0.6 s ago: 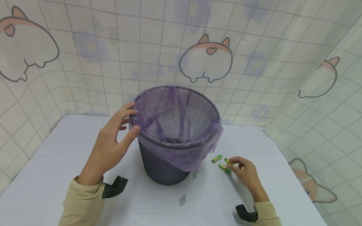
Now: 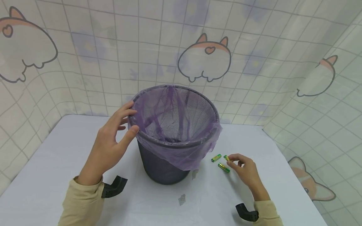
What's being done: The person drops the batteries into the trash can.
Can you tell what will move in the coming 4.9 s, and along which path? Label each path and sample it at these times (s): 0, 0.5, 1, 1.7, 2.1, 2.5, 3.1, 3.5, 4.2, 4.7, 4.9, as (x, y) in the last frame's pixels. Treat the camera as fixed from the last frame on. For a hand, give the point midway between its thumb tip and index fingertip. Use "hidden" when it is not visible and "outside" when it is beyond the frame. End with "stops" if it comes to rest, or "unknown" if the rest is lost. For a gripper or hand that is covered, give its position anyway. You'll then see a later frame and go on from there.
green and gold battery: (228, 159) (229, 158) (231, 155) (233, 154) (233, 153) (234, 151) (235, 150) (235, 147) (234, 143) (234, 141) (234, 140)
right hand: (225, 157) (226, 157) (228, 154) (231, 153) (231, 152) (231, 151) (232, 149) (232, 146) (231, 142) (230, 140) (230, 139)

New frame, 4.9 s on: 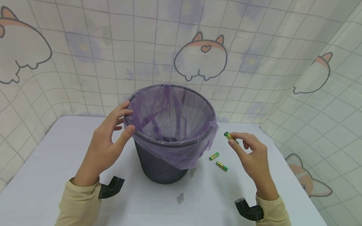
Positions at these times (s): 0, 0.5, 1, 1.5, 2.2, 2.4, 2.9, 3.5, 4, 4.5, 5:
green and gold battery: (231, 138) (230, 135) (229, 130) (225, 124) (210, 120) (208, 120) (205, 122) hidden hidden hidden hidden
right hand: (227, 137) (227, 135) (226, 131) (222, 125) (209, 121) (206, 120) (204, 122) (206, 122) (210, 124) (214, 126) (219, 129)

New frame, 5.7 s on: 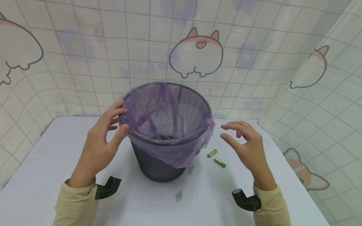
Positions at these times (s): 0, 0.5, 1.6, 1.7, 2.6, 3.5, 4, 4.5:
right hand: (220, 131) (223, 134) (226, 140) (226, 141) (227, 144) (223, 149) (221, 153) (219, 156)

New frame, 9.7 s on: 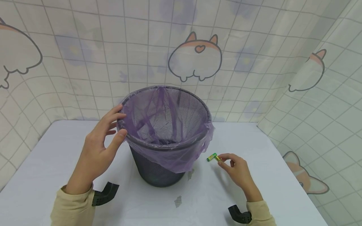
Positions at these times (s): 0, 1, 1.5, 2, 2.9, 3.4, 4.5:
green and gold battery: (219, 160) (221, 156) (224, 152) (226, 147) (226, 137) (223, 131) (214, 123)
right hand: (217, 158) (219, 154) (222, 151) (223, 146) (224, 136) (220, 131) (211, 124)

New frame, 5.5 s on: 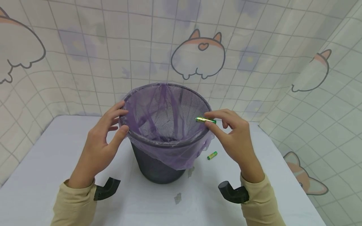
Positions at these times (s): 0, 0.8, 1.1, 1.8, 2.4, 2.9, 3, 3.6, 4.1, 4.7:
right hand: (205, 120) (208, 121) (211, 124) (216, 129) (217, 133) (217, 135) (218, 135) (220, 138) (219, 139) (216, 142)

